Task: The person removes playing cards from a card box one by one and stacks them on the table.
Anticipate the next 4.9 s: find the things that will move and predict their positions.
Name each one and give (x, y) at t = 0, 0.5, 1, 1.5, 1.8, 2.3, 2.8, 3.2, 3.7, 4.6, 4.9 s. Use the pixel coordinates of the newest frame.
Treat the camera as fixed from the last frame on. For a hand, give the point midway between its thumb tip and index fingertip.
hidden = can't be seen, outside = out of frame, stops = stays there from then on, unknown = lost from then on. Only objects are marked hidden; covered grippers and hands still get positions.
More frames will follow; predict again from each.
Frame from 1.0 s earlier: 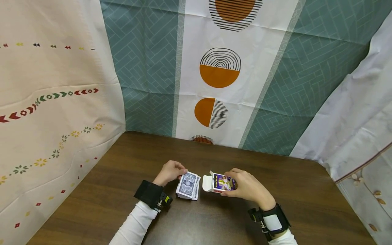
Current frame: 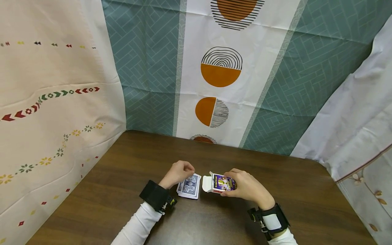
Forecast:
blue-backed playing card: hidden hidden (207, 182) (206, 182) (205, 179) (196, 171) (190, 171) (190, 176) (189, 179) (187, 181) (187, 187)
left hand: (192, 173) (207, 184) (206, 186) (204, 183) (198, 180) (188, 169) (184, 166) (184, 168) (186, 170) (182, 172) (182, 172)

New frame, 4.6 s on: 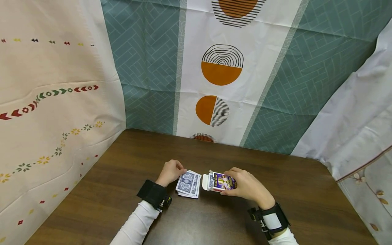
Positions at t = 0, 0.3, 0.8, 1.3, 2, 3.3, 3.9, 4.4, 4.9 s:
blue-backed playing card: (211, 180) (211, 180) (208, 180) (208, 180) (208, 181) (196, 172) (186, 174) (184, 181) (186, 182)
left hand: (182, 172) (182, 171) (204, 180) (207, 184) (206, 184) (185, 168) (180, 163) (182, 169) (182, 172)

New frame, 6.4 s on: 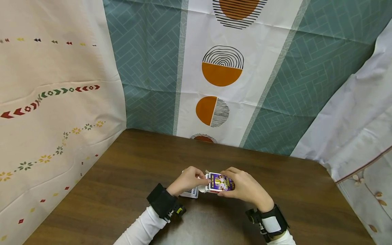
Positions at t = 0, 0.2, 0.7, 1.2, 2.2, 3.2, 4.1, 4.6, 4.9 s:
blue-backed playing card: (208, 181) (207, 181) (203, 176) (191, 172) (183, 182) (185, 189) stops
blue-backed playing card: hidden hidden hidden hidden hidden (209, 181) (208, 180) (204, 177) (201, 175)
left hand: (206, 184) (205, 183) (193, 174) (184, 162) (183, 170) (207, 185) (204, 181) (193, 178) (190, 173)

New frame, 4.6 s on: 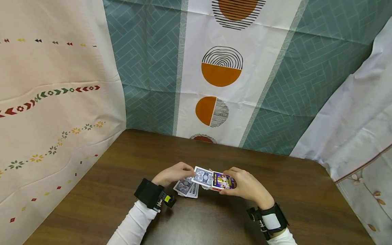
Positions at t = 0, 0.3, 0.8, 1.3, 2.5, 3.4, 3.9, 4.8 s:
blue-backed playing card: (203, 176) (201, 175) (194, 169) (183, 180) (186, 191) stops
blue-backed playing card: hidden hidden hidden hidden hidden (207, 181) (206, 180) (199, 172)
left hand: (193, 177) (190, 173) (185, 163) (183, 166) (203, 183) (205, 186) (201, 182) (189, 168)

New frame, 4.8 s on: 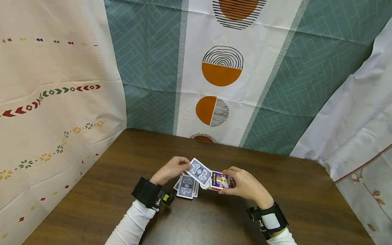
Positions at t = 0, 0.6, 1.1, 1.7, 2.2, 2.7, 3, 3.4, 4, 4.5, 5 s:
blue-backed playing card: (199, 171) (183, 176) (185, 182) (184, 182) (185, 182) (188, 188) stops
blue-backed playing card: hidden hidden hidden hidden hidden hidden hidden (206, 180) (203, 177) (199, 174) (190, 169)
left hand: (189, 167) (185, 163) (183, 170) (181, 173) (181, 175) (195, 173) (204, 183) (204, 184) (198, 180) (191, 172) (183, 162)

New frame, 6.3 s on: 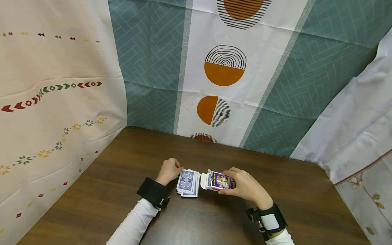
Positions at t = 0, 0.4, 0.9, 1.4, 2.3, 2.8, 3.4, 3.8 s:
blue-backed playing card: (209, 180) (208, 179) (208, 178) (204, 176) (189, 161) (186, 180) stops
left hand: (181, 170) (204, 182) (205, 182) (194, 177) (180, 156) (181, 171) (179, 173) (193, 175)

